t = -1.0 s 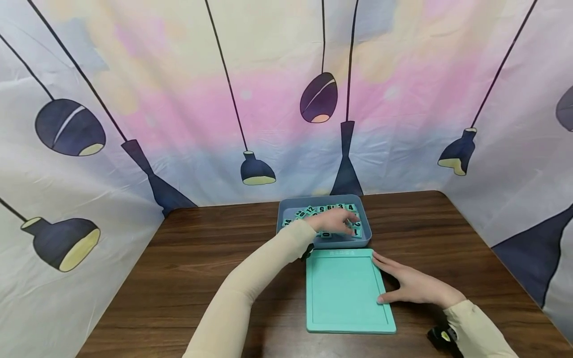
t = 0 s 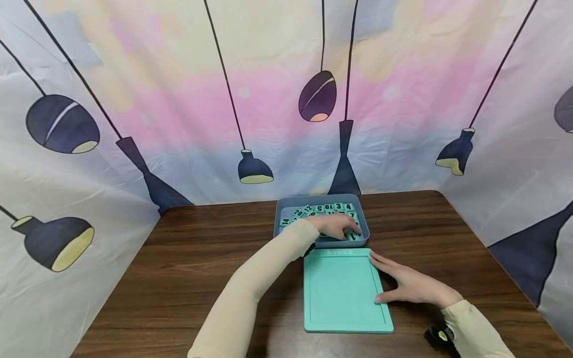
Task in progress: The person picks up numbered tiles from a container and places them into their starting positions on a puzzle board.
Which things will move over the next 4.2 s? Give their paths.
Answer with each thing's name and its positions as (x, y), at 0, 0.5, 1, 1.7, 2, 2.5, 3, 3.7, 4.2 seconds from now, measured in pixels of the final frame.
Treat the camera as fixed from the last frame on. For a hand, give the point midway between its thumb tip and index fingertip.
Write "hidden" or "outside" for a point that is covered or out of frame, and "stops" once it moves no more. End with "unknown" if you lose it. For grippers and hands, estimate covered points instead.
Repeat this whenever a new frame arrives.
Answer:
mint number tile 1: (354, 235) (351, 225) (336, 229) (319, 261) (319, 264) stops
left hand: (348, 235) (347, 227) (333, 233) (315, 266) (314, 271) (315, 272) (310, 267) (311, 261) (335, 223)

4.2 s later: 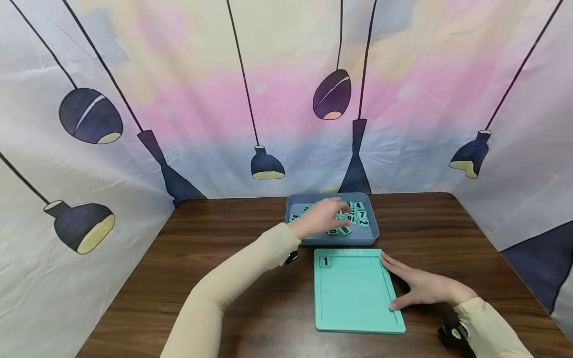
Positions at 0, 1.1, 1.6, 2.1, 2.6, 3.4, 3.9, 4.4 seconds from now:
mint number tile 2: (363, 221) (363, 221) (363, 221) (364, 227) (364, 228) (367, 224) (363, 239) (345, 254)
left hand: (346, 220) (356, 219) (355, 222) (349, 229) (359, 230) (363, 226) (360, 243) (341, 259)

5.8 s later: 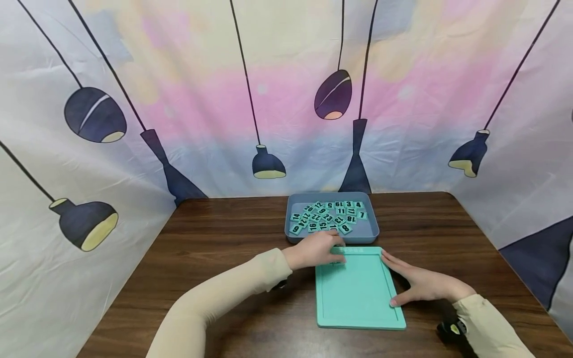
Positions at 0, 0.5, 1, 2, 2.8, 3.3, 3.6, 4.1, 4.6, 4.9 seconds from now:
mint number tile 3: (349, 204) (349, 204) (349, 204) (350, 205) (349, 207) (347, 208) (348, 207) (347, 208) (359, 208) (357, 220)
left hand: (339, 256) (349, 205) (347, 191) (347, 204) (344, 212) (342, 213) (342, 214) (342, 210) (356, 210) (357, 227)

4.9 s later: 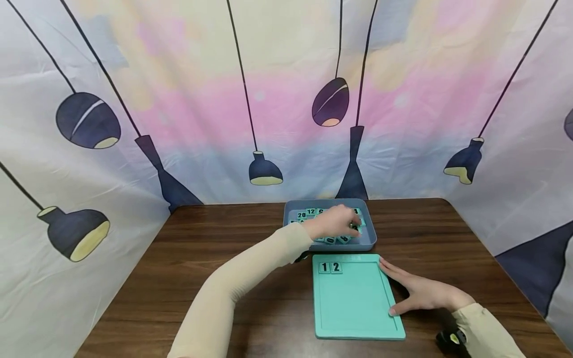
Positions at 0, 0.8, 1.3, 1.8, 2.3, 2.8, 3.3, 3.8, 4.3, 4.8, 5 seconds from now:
mint number tile 3: (355, 227) (351, 264) (348, 264) (347, 262) (347, 267) stops
left hand: (355, 233) (350, 272) (347, 273) (351, 267) (364, 213) (359, 188) (351, 191) (353, 201) (355, 205) (353, 212) (352, 215)

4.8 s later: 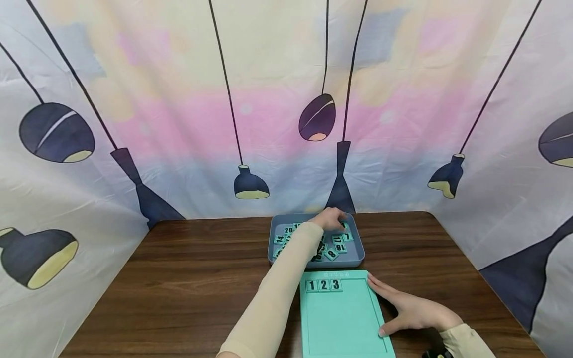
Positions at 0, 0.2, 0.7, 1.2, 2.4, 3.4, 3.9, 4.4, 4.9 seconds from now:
mint number tile 4: (345, 226) (344, 226) (340, 228) (337, 225) (346, 265) (347, 281) stops
left hand: (341, 225) (339, 228) (334, 231) (333, 228) (342, 267) (344, 285) (344, 286) (344, 280) (322, 220)

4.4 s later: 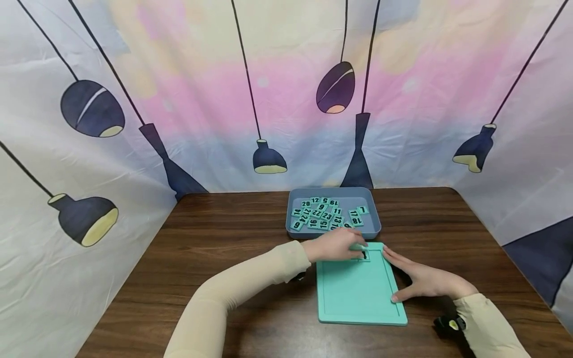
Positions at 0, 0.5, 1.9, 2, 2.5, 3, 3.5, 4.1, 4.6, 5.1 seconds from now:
mint number tile 5: (325, 201) hidden hidden hidden hidden (328, 200) (329, 200) (332, 199) (365, 229) (377, 251)
left hand: (360, 253) (338, 196) (322, 199) (322, 200) (323, 203) (325, 207) (326, 206) (329, 201) (362, 234) (374, 255)

